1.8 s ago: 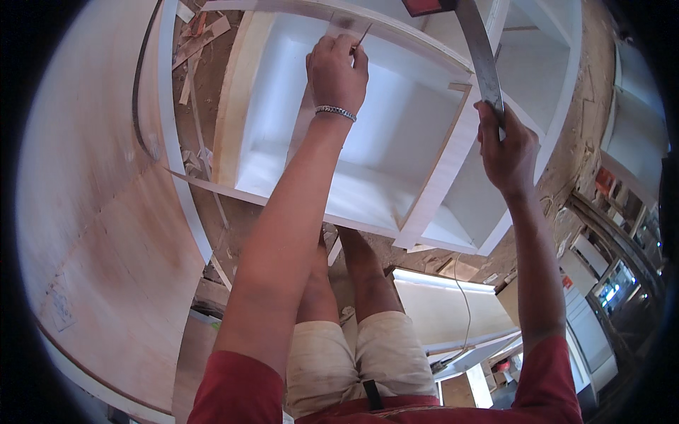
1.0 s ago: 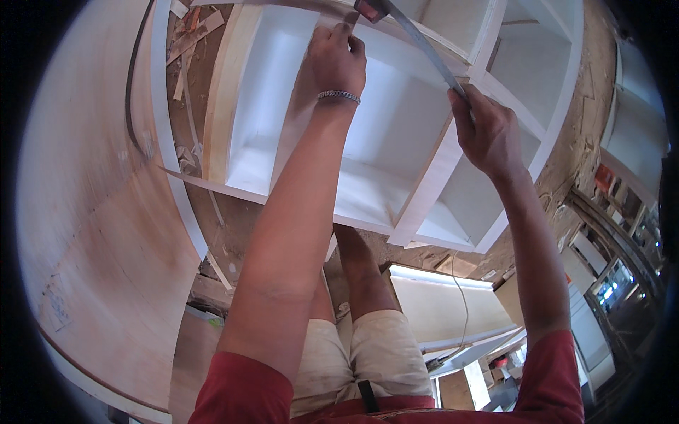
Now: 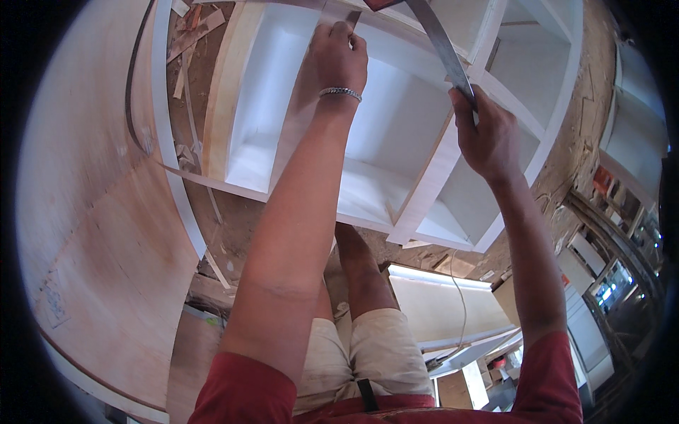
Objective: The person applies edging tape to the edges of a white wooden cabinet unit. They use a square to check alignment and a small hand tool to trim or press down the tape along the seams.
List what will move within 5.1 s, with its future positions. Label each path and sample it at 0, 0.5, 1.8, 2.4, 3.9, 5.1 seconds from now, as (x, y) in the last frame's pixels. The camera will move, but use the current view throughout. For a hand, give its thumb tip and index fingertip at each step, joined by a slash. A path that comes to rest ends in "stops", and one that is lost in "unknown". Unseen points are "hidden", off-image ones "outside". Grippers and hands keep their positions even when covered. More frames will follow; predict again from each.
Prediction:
steel try square with red handle: (443, 48) (472, 78) (543, 173) (538, 171) (531, 179) (531, 179)
small dark cutter blade: (352, 19) (418, 143) (453, 148) (453, 148) (453, 148) (447, 150)
wide pale wood-grain edging strip: (294, 119) (315, 110) (292, 137) (311, 151) (311, 102) (311, 107)
left hand: (356, 34)/(351, 33) (421, 169)/(425, 144) (339, 24)/(298, 11) (350, 25)/(306, 15) (320, 17)/(322, 11) (313, 14)/(301, 35)
right hand: (456, 98)/(459, 100) (442, 125)/(438, 134) (521, 192)/(532, 191) (520, 186)/(540, 183) (353, 33)/(355, 31) (444, 150)/(442, 165)

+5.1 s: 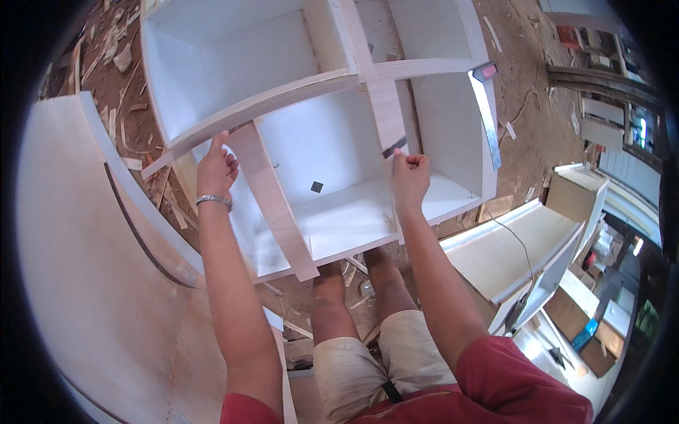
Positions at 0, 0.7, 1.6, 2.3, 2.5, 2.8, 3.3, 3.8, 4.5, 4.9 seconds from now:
small dark cutter blade: (395, 147) (278, 122) (258, 128) (261, 127) (258, 127) (262, 129) (256, 131) (261, 118) stops
left hand: (221, 133)/(227, 151) (227, 134)/(243, 147) stops
right hand: (393, 149)/(402, 159) (283, 126)/(282, 125) (262, 128)/(266, 133) (262, 122)/(261, 133) (259, 123)/(259, 133) (259, 123)/(259, 130) (256, 122)/(254, 129) (262, 121)/(270, 132) (267, 118)/(272, 122) (259, 118)/(263, 123)

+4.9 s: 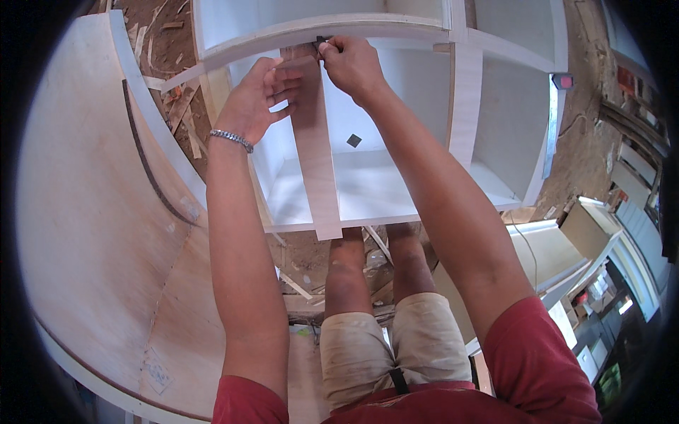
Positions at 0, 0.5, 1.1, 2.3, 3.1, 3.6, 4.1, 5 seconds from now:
small dark cutter blade: (320, 43) (321, 35) (321, 34) (332, 35) hidden hidden hidden (403, 193)
left hand: (279, 57)/(298, 74) (278, 56)/(300, 72) (279, 55)/(301, 73) (285, 55)/(302, 67) (286, 57)/(299, 67) (287, 58)/(301, 66) (285, 54)/(301, 64) (299, 35)/(279, 50)
right hand: (322, 46)/(323, 54) (320, 40)/(323, 48) (321, 38)/(327, 46) (330, 31)/(323, 41) (304, 36)/(306, 19) (310, 31)/(301, 22) (299, 41)/(297, 31) (402, 215)/(406, 204)

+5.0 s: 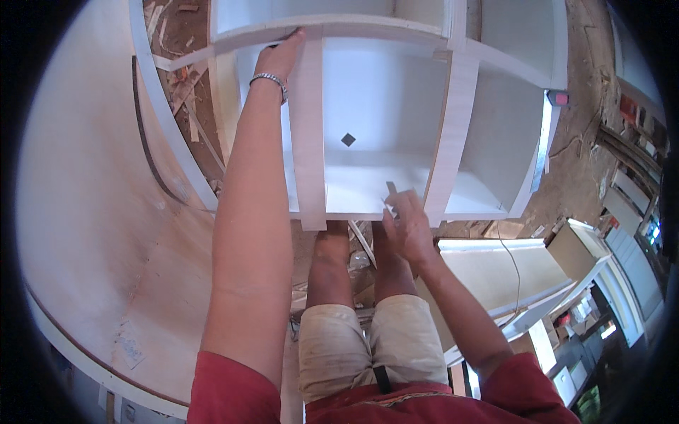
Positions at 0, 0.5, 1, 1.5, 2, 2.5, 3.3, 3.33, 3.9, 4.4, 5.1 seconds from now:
steel try square with red handle: (544, 136) (544, 136) (544, 136) (544, 136) (544, 136) (553, 129) (322, 14) (320, 15) (356, 9) (377, 14) (371, 16)
small dark cutter blade: (392, 191) (379, 254) (376, 251) (372, 216) (421, 236) (436, 249) hidden hidden hidden hidden hidden
left hand: (310, 30)/(289, 43) (329, 27)/(303, 35) (299, 28)/(304, 34) (331, 142)/(322, 136) (426, 234)/(430, 232) (431, 241)/(433, 240) (395, 254)/(394, 252) stops
right hand: (389, 212)/(393, 201) (374, 258)/(380, 239) (376, 259)/(379, 254) (389, 249)/(387, 234) (438, 239)/(440, 232) (540, 155)/(550, 147) (380, 25)/(377, 12) (379, 24)/(376, 11) (417, 30)/(421, 22) (438, 41)/(444, 34) (429, 44)/(432, 33)

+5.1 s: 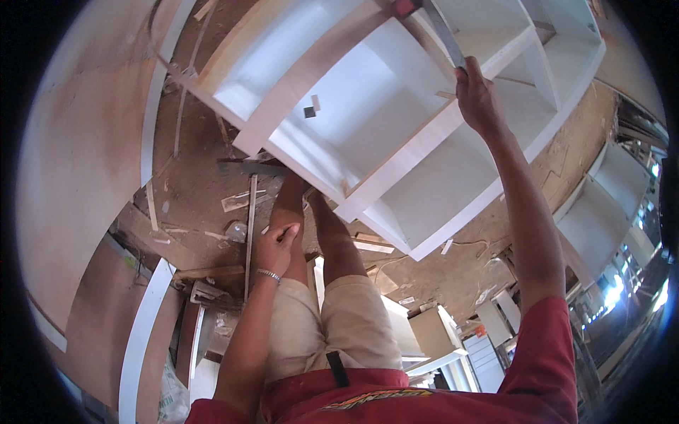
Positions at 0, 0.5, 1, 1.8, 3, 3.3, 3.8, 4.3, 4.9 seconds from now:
steel try square with red handle: (442, 30) (293, 134) (283, 151) (233, 198) (191, 44) (187, 43) (124, 80) (151, 268) (336, 390)
small dark cutter blade: hidden hidden (269, 239) hidden (200, 105) hidden hidden hidden hidden
long narrow edging strip with dark back: (152, 32) (152, 32) (152, 32) (152, 32) (162, 14) outside outside (121, 156) (203, 329)
left hand: (297, 225)/(295, 227) (254, 182)/(264, 180) (252, 227)/(262, 222) (233, 232)/(238, 228) (208, 96)/(209, 90) (201, 96)/(201, 90) (157, 120)/(170, 117) (138, 127)/(155, 140) (179, 417)/(190, 406)
right hand: (457, 74)/(464, 71) (339, 174)/(335, 156) (319, 185)/(324, 181) (282, 245)/(292, 211) (192, 74)/(208, 71) (191, 73)/(201, 72) (123, 127)/(138, 110) (181, 351)/(188, 323) (311, 412)/(308, 403)

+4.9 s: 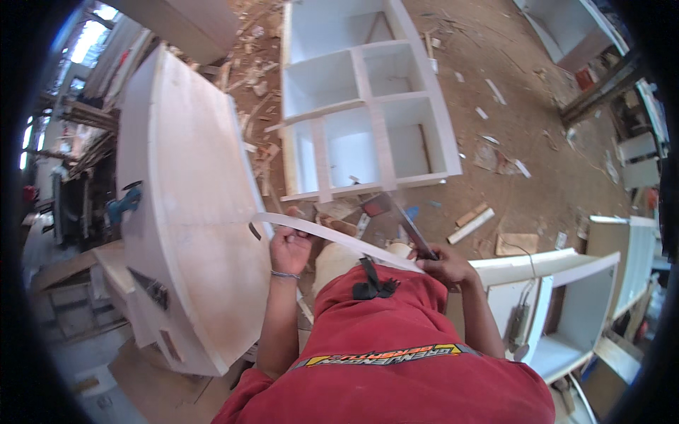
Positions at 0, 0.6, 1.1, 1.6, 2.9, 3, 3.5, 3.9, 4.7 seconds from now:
steel try square with red handle: (403, 220) (333, 242) (277, 258) (160, 272) stops
long narrow edging strip with dark back: (318, 230) (274, 312) (171, 291) (157, 331) (124, 247) (131, 243) (149, 266) (174, 293) (230, 344)
left hand: (291, 227)/(295, 208) (251, 323)/(243, 313) (120, 327)/(126, 322) (143, 326)/(148, 329) (175, 314)/(170, 310) (176, 314)/(168, 310) (161, 279)/(165, 272) (185, 239)/(189, 232) (282, 308)/(278, 299)
right hand: (418, 265)/(412, 261) (357, 291)/(350, 283) (296, 287)/(304, 272) (175, 282)/(174, 270) (244, 257)/(249, 258) (256, 265)/(260, 266) (285, 287)/(291, 287) (345, 301)/(364, 302) (302, 286)/(309, 277)

